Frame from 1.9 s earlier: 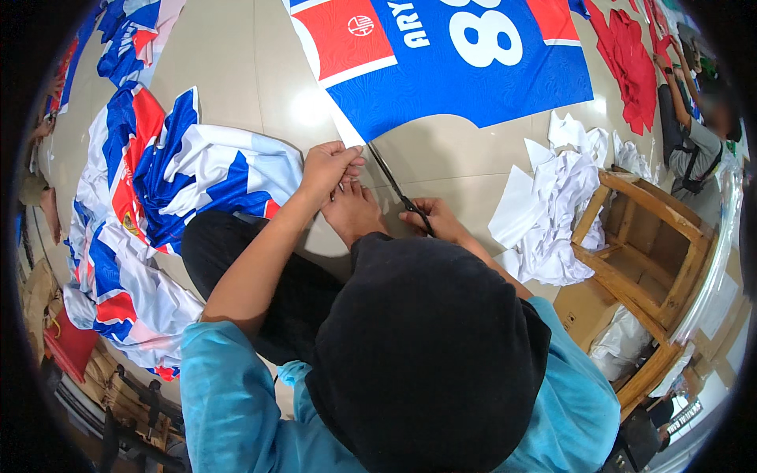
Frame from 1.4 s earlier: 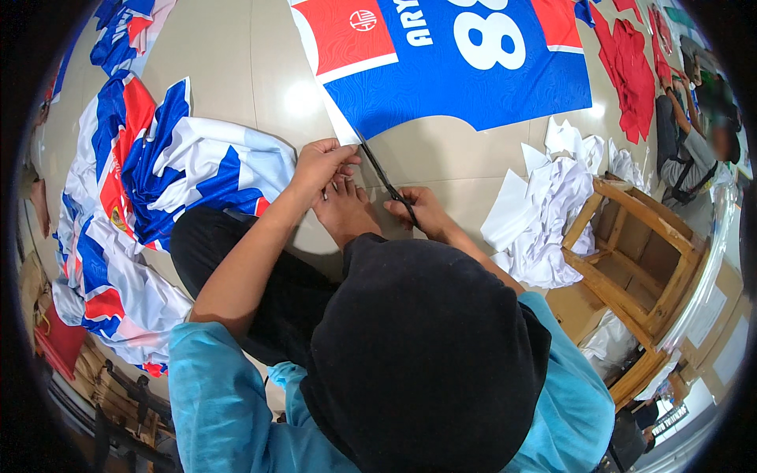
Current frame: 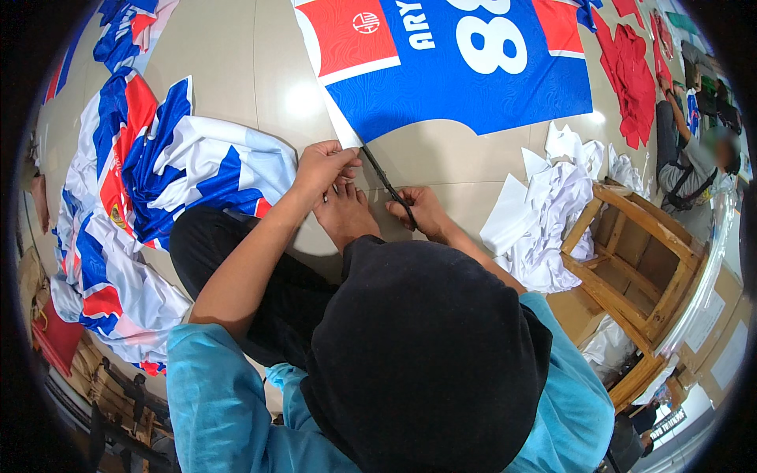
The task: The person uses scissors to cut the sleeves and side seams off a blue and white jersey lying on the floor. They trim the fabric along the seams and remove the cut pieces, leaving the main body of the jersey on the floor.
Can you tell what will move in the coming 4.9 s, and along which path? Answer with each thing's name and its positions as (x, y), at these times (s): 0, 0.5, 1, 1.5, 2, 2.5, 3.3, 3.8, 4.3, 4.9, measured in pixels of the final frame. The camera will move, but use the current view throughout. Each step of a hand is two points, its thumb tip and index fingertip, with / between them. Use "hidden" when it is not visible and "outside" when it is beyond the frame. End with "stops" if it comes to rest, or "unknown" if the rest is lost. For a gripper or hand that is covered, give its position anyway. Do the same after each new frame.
black scissors: (390, 189) (390, 189) (384, 178) (382, 173) (382, 172) (382, 172) (375, 161) (375, 160) (367, 146) (367, 145)
right hand: (388, 206)/(397, 212) (388, 206)/(401, 214) (382, 197)/(395, 206) (378, 192)/(390, 201) (379, 192)/(391, 199) (381, 192)/(391, 199) (373, 179)/(383, 187) (373, 179)/(385, 187) (363, 166)/(377, 175) (364, 166)/(378, 173)

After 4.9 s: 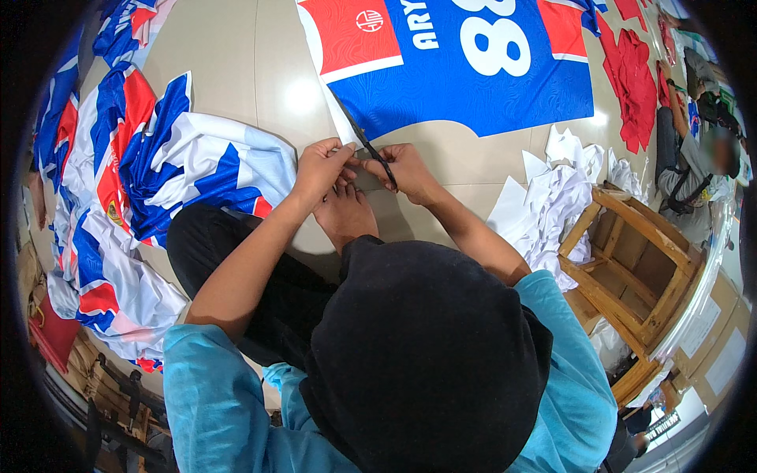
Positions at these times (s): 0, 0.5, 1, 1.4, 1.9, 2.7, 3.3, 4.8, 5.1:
black scissors: (367, 144) (363, 139) (362, 137) (360, 133) (359, 131) (500, 83) (469, 159) (364, 186) (365, 186)
blue jersey panel printed ARYA 88: (452, 44) (453, 43) (453, 44) (452, 43) (452, 44) (457, 54) (463, 77) (452, 76) (451, 76)
left hand: (352, 144)/(356, 155) (354, 145)/(356, 156) (354, 146)/(356, 156) (351, 146)/(356, 156) (350, 147)/(356, 154) (312, 80)/(315, 90) (367, 148)/(355, 148) (361, 133)/(356, 139) (361, 133)/(356, 139)
right hand: (363, 166)/(378, 173) (361, 157)/(372, 167) (359, 156)/(372, 163) (355, 150)/(369, 158) (353, 148)/(370, 158) (480, 100)/(511, 104) (449, 170)/(452, 183) (352, 206)/(354, 221) (354, 202)/(354, 222)

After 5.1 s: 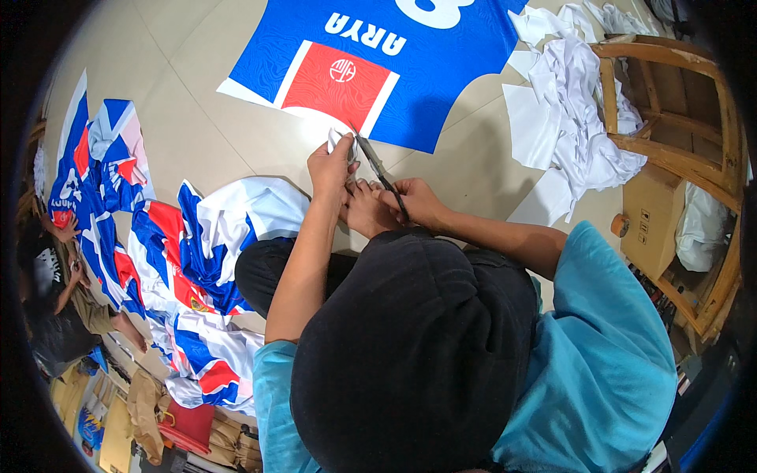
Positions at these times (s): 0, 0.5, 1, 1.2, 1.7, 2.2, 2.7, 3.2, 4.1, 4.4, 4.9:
black scissors: (381, 174) (381, 173) (382, 172) (383, 173) (386, 168) (389, 166) (391, 162) (389, 159) (389, 155) stops
blue jersey panel printed ARYA 88: (383, 38) (383, 37) (384, 33) (384, 29) (382, 22) stops
right hand: (378, 193)/(391, 209) (381, 194)/(392, 206) (382, 193)/(395, 206) (384, 194)/(397, 204) (390, 192)/(400, 200) (395, 191)/(405, 196) (393, 182)/(404, 189) (393, 178)/(406, 182) (395, 176)/(408, 181) stops

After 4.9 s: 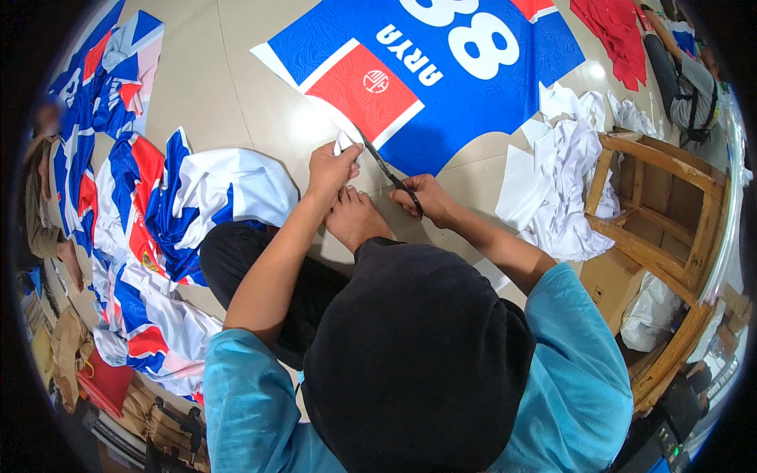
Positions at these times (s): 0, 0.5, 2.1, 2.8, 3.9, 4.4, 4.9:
black scissors: (388, 173) (391, 169) (392, 162) (387, 149) (382, 140) stops
right hand: (390, 195)/(400, 203) (392, 191)/(404, 199) (392, 181)/(407, 186) (387, 167)/(402, 173) (387, 160)/(402, 166) (388, 158)/(402, 162) (388, 157)/(404, 160)

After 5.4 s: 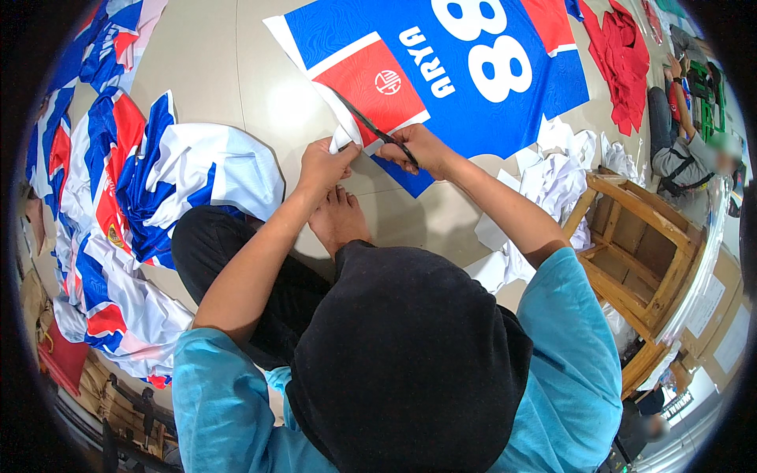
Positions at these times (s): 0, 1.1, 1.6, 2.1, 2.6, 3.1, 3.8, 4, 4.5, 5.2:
black scissors: (378, 132) (380, 122) (378, 114) (379, 107) (379, 101) (379, 96) (359, 155) (346, 151) (336, 140) (334, 138)
left hand: (360, 145)/(355, 153) (359, 146)/(356, 152) (359, 147)/(356, 152) (360, 147)/(355, 152) (360, 147)/(356, 154) (359, 147)/(355, 155) (274, 92)/(279, 96) (263, 83)/(271, 85) (297, 80)/(280, 71) (296, 92)/(284, 86)
right hand: (379, 153)/(392, 160) (382, 142)/(402, 148) (382, 135)/(403, 137) (389, 130)/(410, 130) (389, 123)/(412, 123) (393, 117)/(414, 114) (352, 174)/(364, 185) (337, 168)/(347, 181) (327, 160)/(336, 172) (328, 159)/(336, 168)

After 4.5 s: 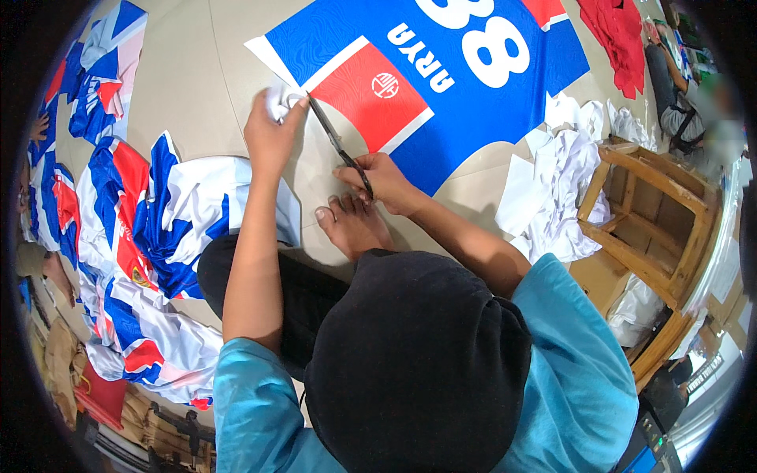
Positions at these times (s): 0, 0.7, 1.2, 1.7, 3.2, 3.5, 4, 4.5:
black scissors: (342, 151) (340, 149) (338, 147) (338, 145) (333, 139) stops
left hand: (291, 98)/(272, 92) (293, 110)/(280, 105) (295, 112)/(282, 109) (297, 111)/(283, 108) (300, 110)/(288, 106) (295, 100)/(284, 101) (296, 90)/(291, 97) (295, 92)/(291, 97)
right hand: (337, 173)/(348, 182) (337, 172)/(347, 178) (338, 171)/(350, 180) (338, 170)/(349, 178) (332, 163)/(342, 169) stops

